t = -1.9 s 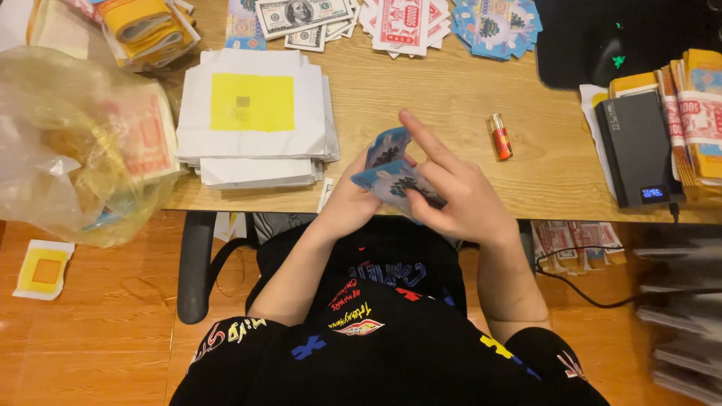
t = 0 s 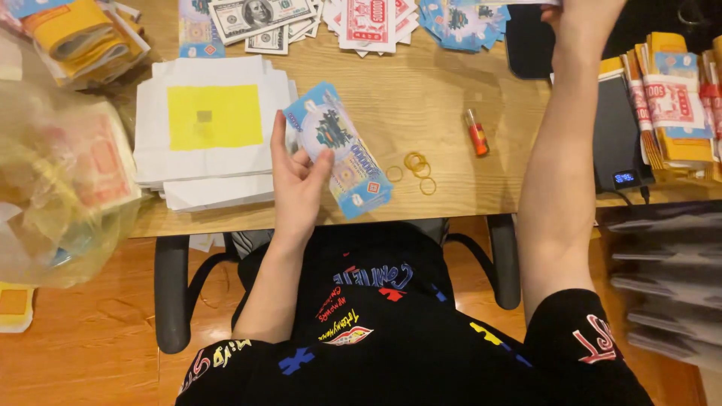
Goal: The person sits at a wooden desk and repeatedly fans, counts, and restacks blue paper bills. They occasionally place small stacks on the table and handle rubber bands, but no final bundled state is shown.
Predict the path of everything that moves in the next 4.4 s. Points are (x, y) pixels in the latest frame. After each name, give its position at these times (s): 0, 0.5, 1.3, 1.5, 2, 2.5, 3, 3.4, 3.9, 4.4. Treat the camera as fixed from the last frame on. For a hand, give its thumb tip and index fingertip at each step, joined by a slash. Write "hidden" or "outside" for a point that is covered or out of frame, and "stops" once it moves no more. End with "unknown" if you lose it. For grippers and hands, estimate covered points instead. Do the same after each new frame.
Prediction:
stack of blue paper bills: (337, 150) (336, 155) (349, 191) (361, 193) (333, 187) (325, 176) (326, 184) (316, 179) (327, 179) (327, 178)
small bunch of blue paper bills: (513, 2) (476, 14) (459, 10) stops
small bunch of blue paper bills: hidden hidden hidden hidden (443, 171) (366, 195) (404, 170) (386, 177) (401, 161) (401, 163)
left hand: (328, 152)/(283, 116) (329, 152)/(343, 140) (371, 178)/(366, 170) (378, 175)/(381, 178) (363, 173)/(360, 175) (375, 178)/(361, 163) (345, 160)/(352, 156) (350, 163)/(341, 157) (363, 165)/(356, 162) (349, 163)/(359, 160)
right hand: outside outside (355, 201)/(359, 162) (376, 180)/(384, 161) (440, 168)/(441, 159) (362, 197)/(381, 152) (405, 163)/(414, 149) (384, 182)/(395, 157) (402, 162)/(406, 149) (391, 164)/(398, 150)

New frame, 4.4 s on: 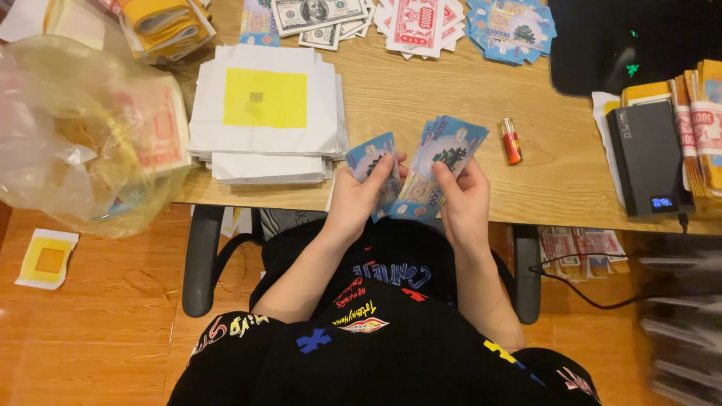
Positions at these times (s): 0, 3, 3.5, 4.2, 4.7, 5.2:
stack of blue paper bills: (373, 167) hidden (247, 11) stops
small bunch of blue paper bills: (440, 165) (521, 30) stops
left hand: (393, 157)/(402, 155) (293, 3)/outside (339, 30)/(337, 10) (450, 14)/outside outside outside
right hand: (432, 163)/(440, 150) (585, 26)/(587, 12) (537, 54)/(534, 46) (542, 52)/(539, 47) outside (499, 10)/outside

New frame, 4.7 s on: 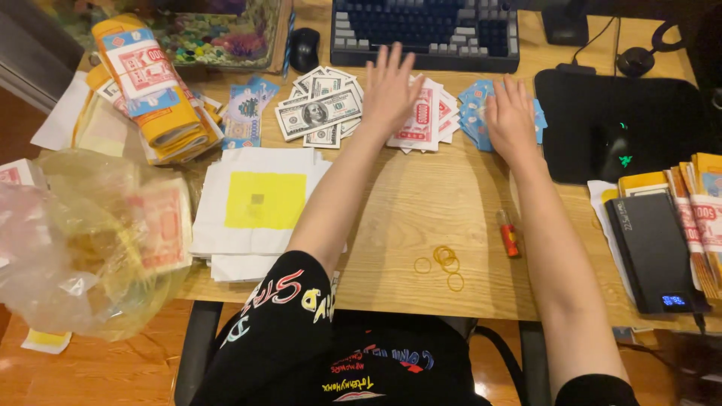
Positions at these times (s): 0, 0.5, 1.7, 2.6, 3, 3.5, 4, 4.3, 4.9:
left hand: (425, 76)/(413, 52) (367, 89)/(340, 71) (435, 285)/(433, 243) (431, 283)/(436, 257) stops
right hand: (489, 97)/(494, 79) (482, 105)/(486, 89) (437, 273)/(433, 244) (458, 270)/(462, 251) (447, 273)/(447, 261) (453, 266)/(454, 260) (451, 268)/(453, 265) (450, 267)/(454, 265) (455, 264)/(456, 262)

